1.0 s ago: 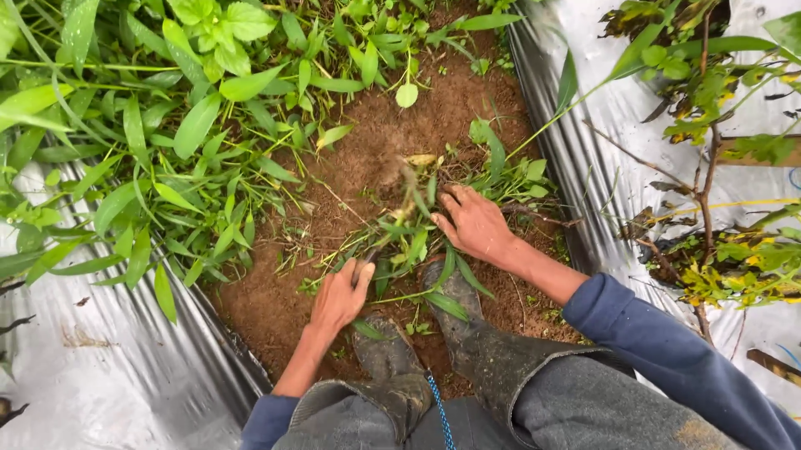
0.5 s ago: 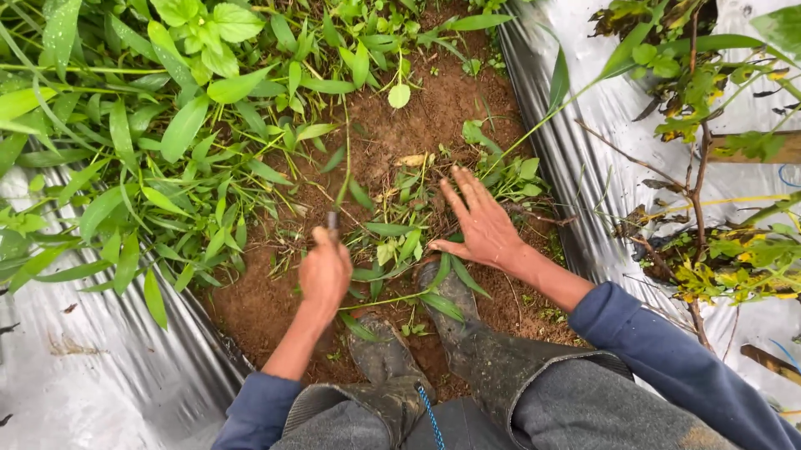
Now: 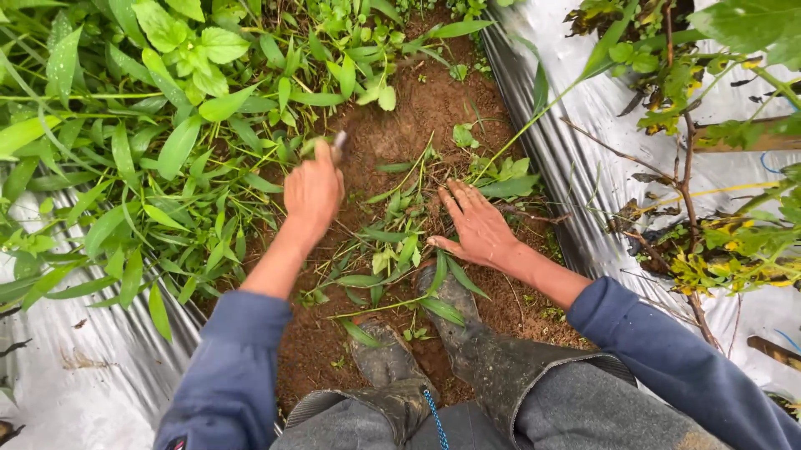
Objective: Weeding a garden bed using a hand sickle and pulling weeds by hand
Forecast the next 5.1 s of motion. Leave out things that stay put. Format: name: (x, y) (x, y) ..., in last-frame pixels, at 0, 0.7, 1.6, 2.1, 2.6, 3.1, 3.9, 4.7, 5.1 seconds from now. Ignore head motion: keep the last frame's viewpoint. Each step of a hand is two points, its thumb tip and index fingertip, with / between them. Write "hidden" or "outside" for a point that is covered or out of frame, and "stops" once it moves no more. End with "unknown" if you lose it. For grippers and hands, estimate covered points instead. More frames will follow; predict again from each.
hand sickle with wooden handle: (339, 143) (362, 174) (405, 231) (361, 196) (370, 206) (371, 206) (400, 244) (348, 254) (373, 270)
bunch of cut green weeds: (408, 219) (406, 217) (401, 220) (410, 226) (410, 226) (410, 226) (417, 255) (399, 255) (399, 255)
left hand: (338, 167)/(330, 165) (353, 195)/(350, 190) (402, 270)/(398, 265) (365, 221)/(353, 218) (366, 229)/(357, 231) (366, 222)/(366, 234) (388, 282)/(384, 273) (362, 285)/(350, 279) (375, 302)/(368, 291)
right hand: (429, 243)/(439, 193) (431, 238)/(440, 198) (434, 199)/(434, 184) (481, 230)/(488, 223) (462, 216)/(474, 244) (476, 202)/(466, 213) (433, 201)/(478, 228) (429, 199)/(471, 221) (432, 202)/(472, 222)

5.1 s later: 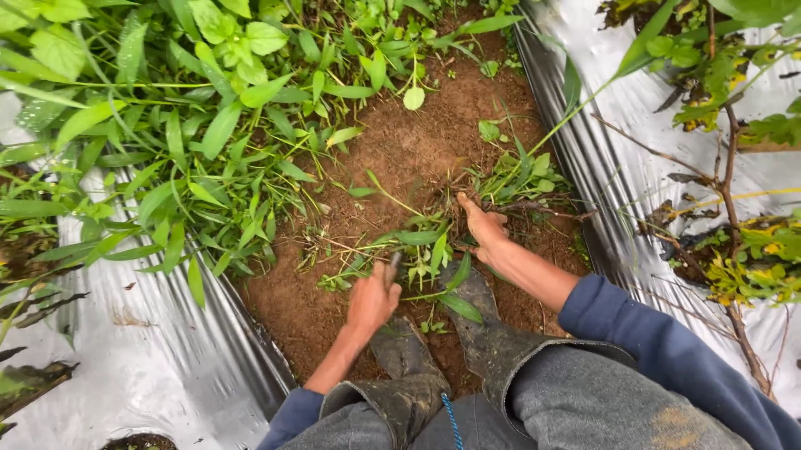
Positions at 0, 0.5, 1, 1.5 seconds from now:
hand sickle with wooden handle: (396, 259) (412, 226) (421, 234) (391, 145)
bunch of cut green weeds: (423, 245) (434, 246) (436, 258) (429, 237)
left hand: (395, 290)/(389, 279) (406, 259)/(403, 244) (408, 276)/(406, 253) (378, 179)/(371, 167)
right hand: (458, 195)/(498, 219) (468, 184)/(492, 216) (468, 191)/(485, 220) (470, 169)/(497, 199)

